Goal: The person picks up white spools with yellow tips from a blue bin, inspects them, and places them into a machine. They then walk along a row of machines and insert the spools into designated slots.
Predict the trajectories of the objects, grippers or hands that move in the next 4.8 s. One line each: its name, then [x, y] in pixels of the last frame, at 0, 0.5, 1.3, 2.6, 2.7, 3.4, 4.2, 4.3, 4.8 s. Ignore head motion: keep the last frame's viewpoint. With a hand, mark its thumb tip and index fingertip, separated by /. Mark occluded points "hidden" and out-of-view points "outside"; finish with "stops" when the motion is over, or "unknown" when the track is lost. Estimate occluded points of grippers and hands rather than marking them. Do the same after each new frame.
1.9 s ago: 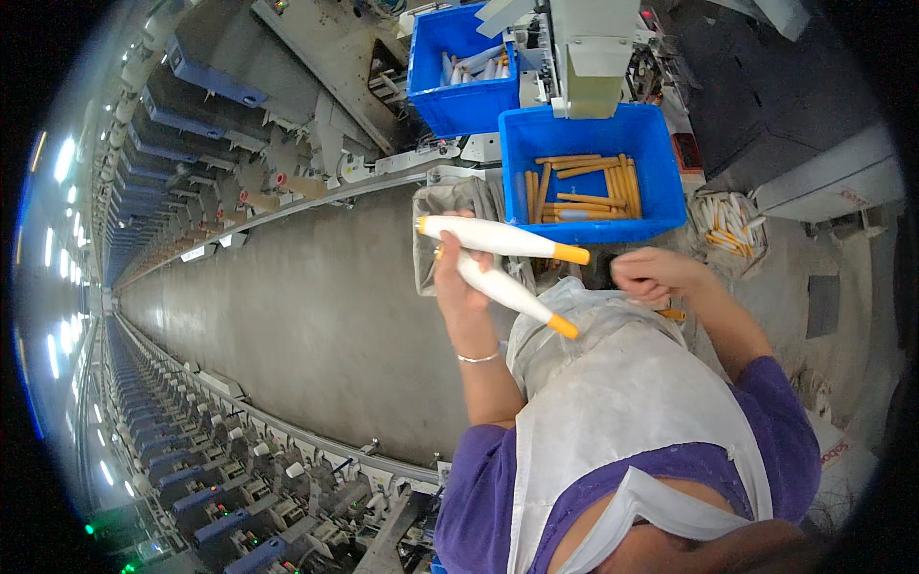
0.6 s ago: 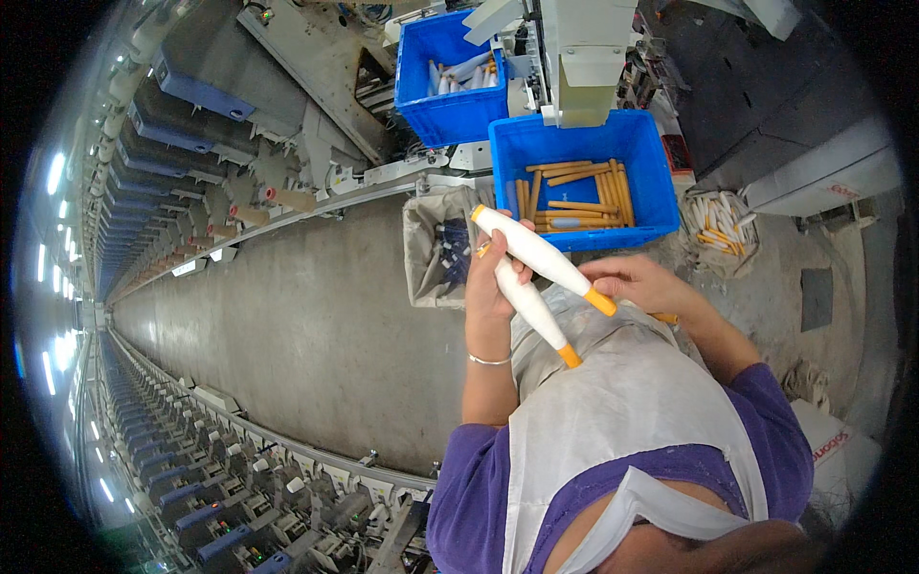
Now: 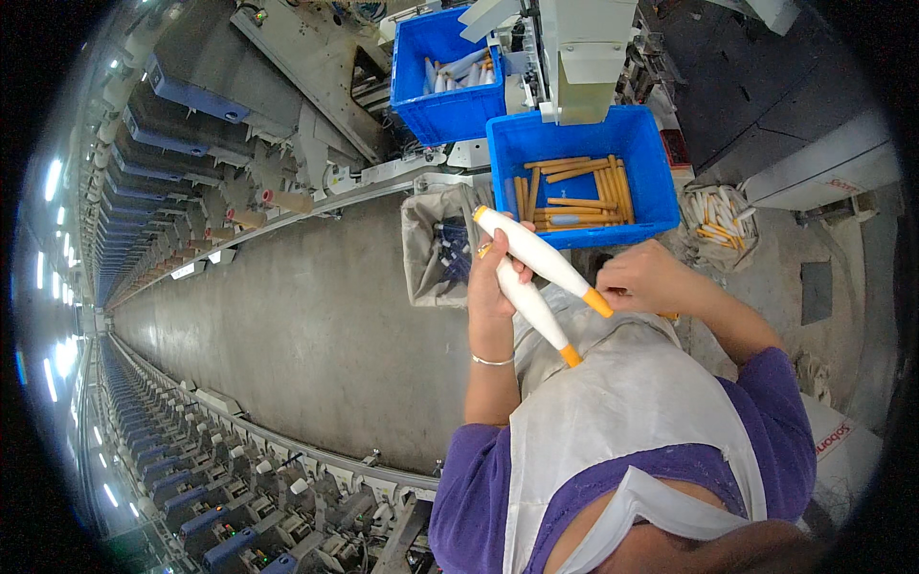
pair of white spools with yellow tips: [536, 280] [536, 266] [539, 267] [497, 253] [502, 250] [499, 248] [578, 242] [574, 229] [535, 252]
small white yarn spool: hidden hidden [646, 298] [658, 309] [659, 300] [721, 273] hidden hidden hidden
left hand: [494, 231]/[505, 220] [512, 221]/[516, 214] [493, 217]/[498, 206] [438, 209]/[447, 194] [447, 204]/[455, 192] [448, 203]/[452, 194] [546, 191]/[545, 179] [550, 190]/[549, 178] [480, 213]/[485, 197]
right hand: [610, 298]/[613, 291] [546, 253]/[551, 208] [616, 260]/[598, 240] [664, 324]/[663, 303] [671, 313]/[670, 293] [735, 278]/[729, 281] [639, 211]/[623, 203] [603, 221]/[596, 218] [669, 238]/[668, 253]

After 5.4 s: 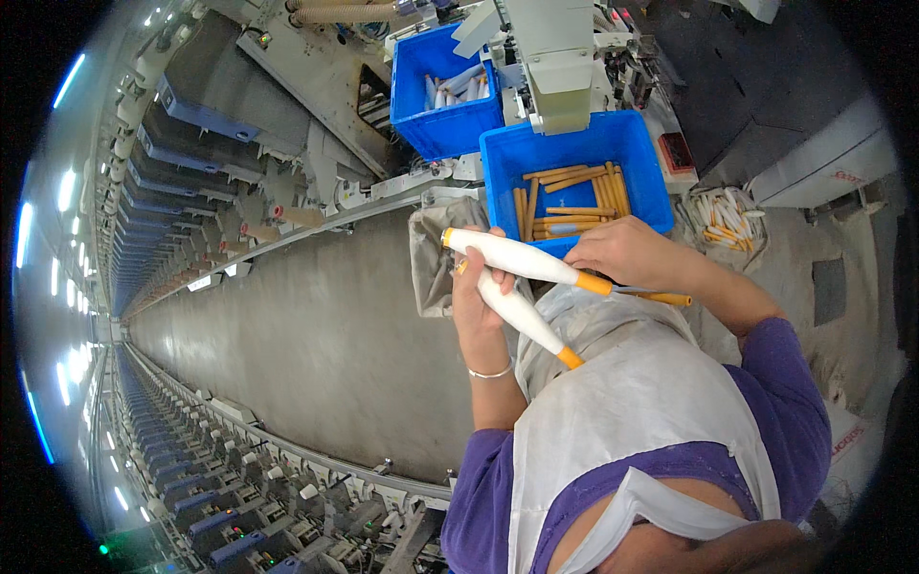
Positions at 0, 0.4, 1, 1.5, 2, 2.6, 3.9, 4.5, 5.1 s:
pair of white spools with yellow tips: [521, 284] [465, 281] [564, 249] [663, 180] outside hidden hidden hidden hidden
dark blue bobbin with white band: hidden hidden hidden hidden hidden hidden [567, 527] [570, 485] [559, 504]
left hand: [468, 250]/[474, 231] [399, 273]/[405, 256] [530, 215]/[533, 201] [524, 226]/[533, 219] [544, 238]/[550, 235] [574, 296]/[575, 286] [661, 520]/[655, 517] [688, 493]/[683, 488] [677, 511]/[673, 505]
right hand: [582, 270]/[575, 262] [681, 204]/[678, 201] [596, 274]/[559, 257] [679, 208]/[673, 211] outside [648, 216]/[641, 221] [560, 510]/[561, 509] [572, 466]/[568, 465] [556, 492]/[554, 488]

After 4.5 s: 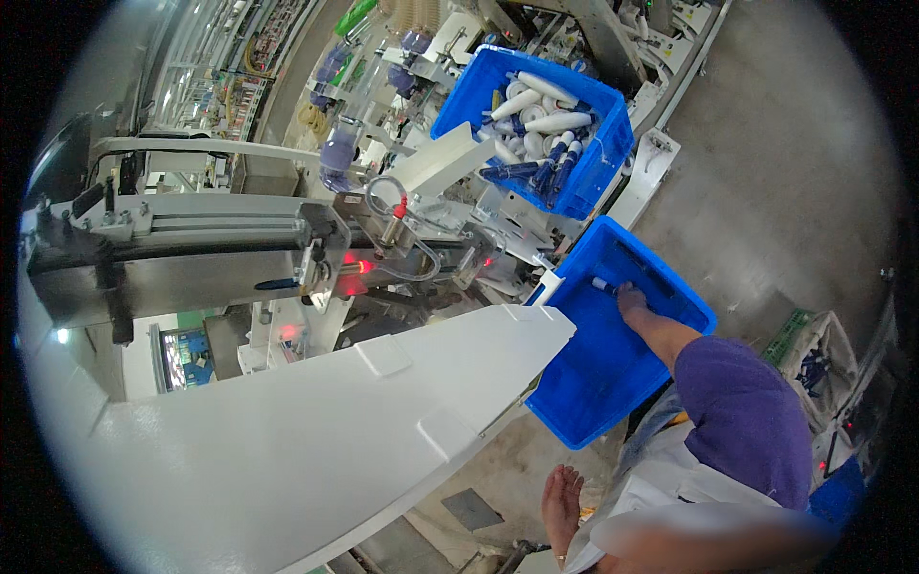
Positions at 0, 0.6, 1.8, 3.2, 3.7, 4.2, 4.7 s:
dark blue bobbin with white band: [609, 288] [608, 278] [746, 360] hidden hidden hidden hidden
left hand: [555, 477]/[561, 469] [552, 470]/[557, 462] [588, 403]/[594, 394] [585, 355]/[592, 346] [627, 361]/[632, 352] [677, 301]/[679, 294] [760, 117]/[755, 115]
right hand: [623, 301]/[625, 294] [620, 279]/[620, 272] [734, 370]/[736, 371] [710, 338]/[713, 335] [724, 383]/[724, 382] [771, 343]/[770, 345] [836, 274]/[834, 275]

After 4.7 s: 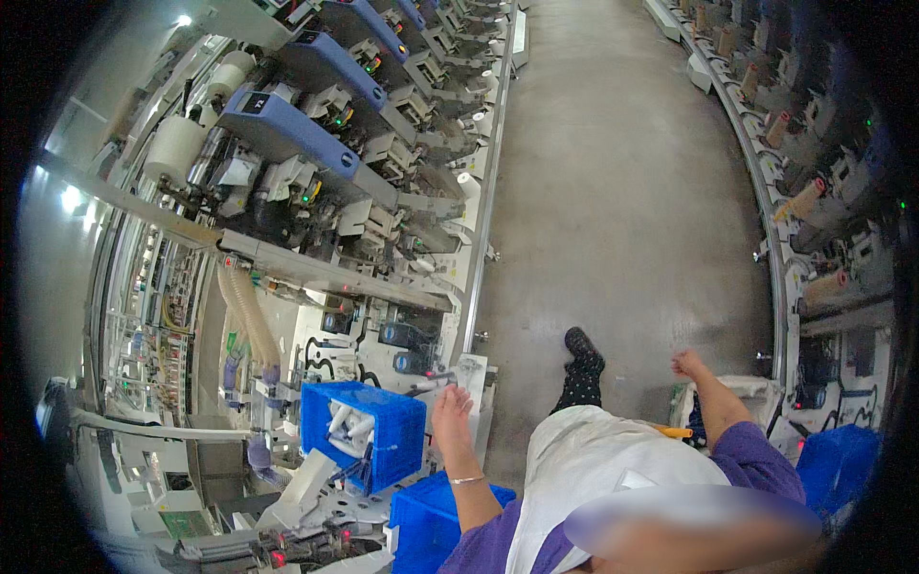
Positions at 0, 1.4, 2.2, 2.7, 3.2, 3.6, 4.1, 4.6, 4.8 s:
brown cardboard cone: hidden hidden hidden hidden hidden [219, 2] outside outside [326, 6]
left hand: [448, 393]/[452, 385] [278, 50]/[255, 62] [285, 27]/[259, 55] [321, 13]/[294, 40] [270, 11]/[263, 19] [220, 12]/[211, 1] outside outside outside/[303, 3]
right hand: [672, 357]/[672, 358] [450, 74]/[455, 78] [409, 70]/[412, 75] [426, 66]/[430, 72] [451, 63]/[452, 68] [468, 65]/[468, 68] [472, 69]/[474, 71] [493, 85]/[497, 85] [486, 92]/[490, 94]

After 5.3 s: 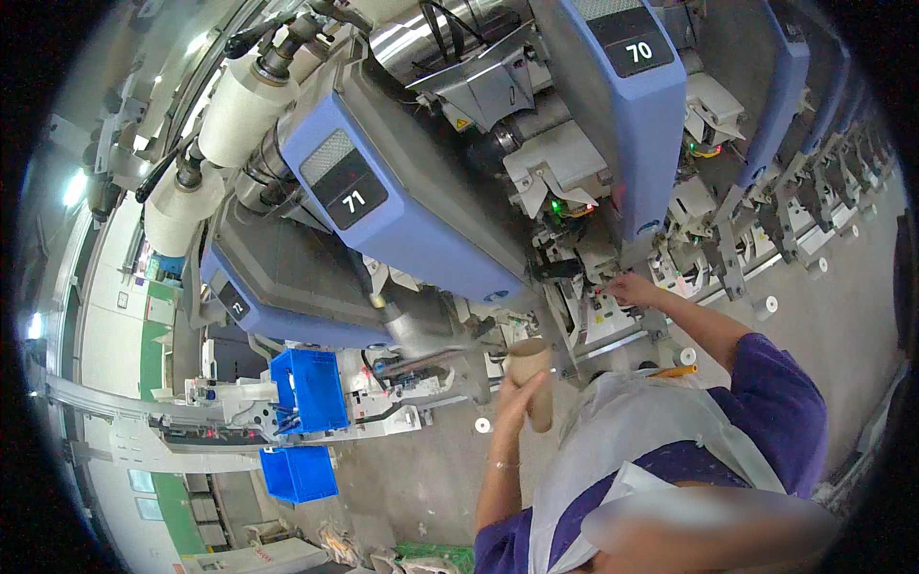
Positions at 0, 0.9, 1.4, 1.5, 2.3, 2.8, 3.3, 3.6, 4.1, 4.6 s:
brown cardboard cone: [533, 380] [587, 252] [577, 215] [572, 214] outside outside outside stops
left hand: [542, 374]/[530, 361] [603, 276]/[570, 233] [599, 246]/[550, 189] [598, 248]/[552, 190] outside outside [677, 260]/[679, 255] [651, 221]/[654, 220] [650, 233]/[653, 231] [625, 215]/[622, 218]
right hand: [612, 291]/[613, 292] [607, 281]/[600, 278] [575, 160]/[562, 145] [550, 60]/[536, 40] outside outside outside [664, 46]/[629, 18] [763, 448]/[763, 446] [702, 512]/[698, 512]

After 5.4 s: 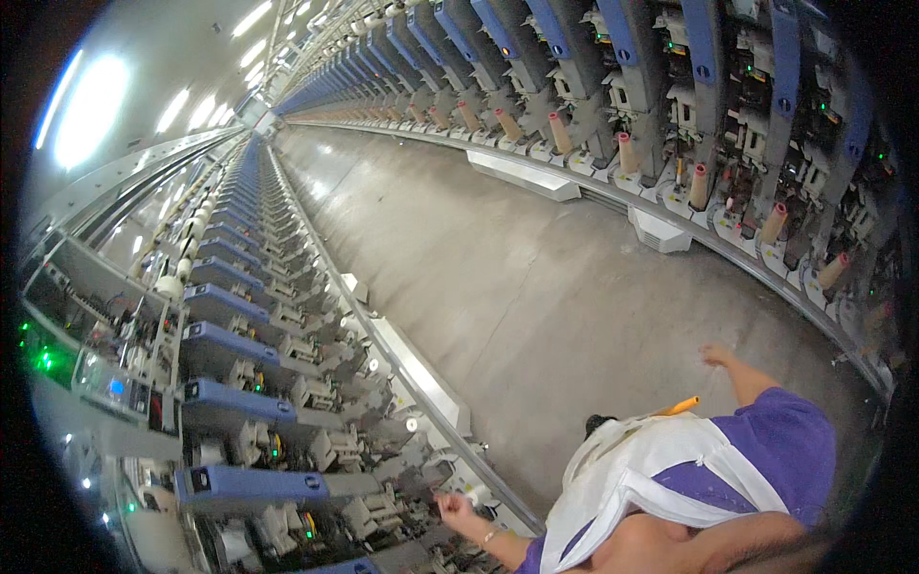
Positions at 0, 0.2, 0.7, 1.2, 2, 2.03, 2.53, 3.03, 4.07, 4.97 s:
empty yellow bobbin tube: [681, 406] [681, 406] [681, 406] [681, 406] [681, 406] [681, 406] [681, 406] [500, 143] [525, 97] [526, 80]
left hand: [437, 496]/[434, 500] [437, 371]/[435, 368] [453, 367]/[454, 364] [419, 282]/[422, 281] [422, 103]/[424, 104] [423, 96]/[425, 96] [471, 33]/[475, 33] [482, 89]/[486, 92] [544, 157]/[544, 157] [457, 74]/[466, 74]
right hand: [698, 360]/[696, 356] [746, 384]/[746, 384] [627, 266]/[626, 269] [495, 176]/[498, 181] [528, 69]/[534, 77] [528, 70]/[535, 77] [524, 62]/[523, 70] [492, 138]/[496, 143] [525, 98]/[529, 95] [528, 64]/[531, 69]

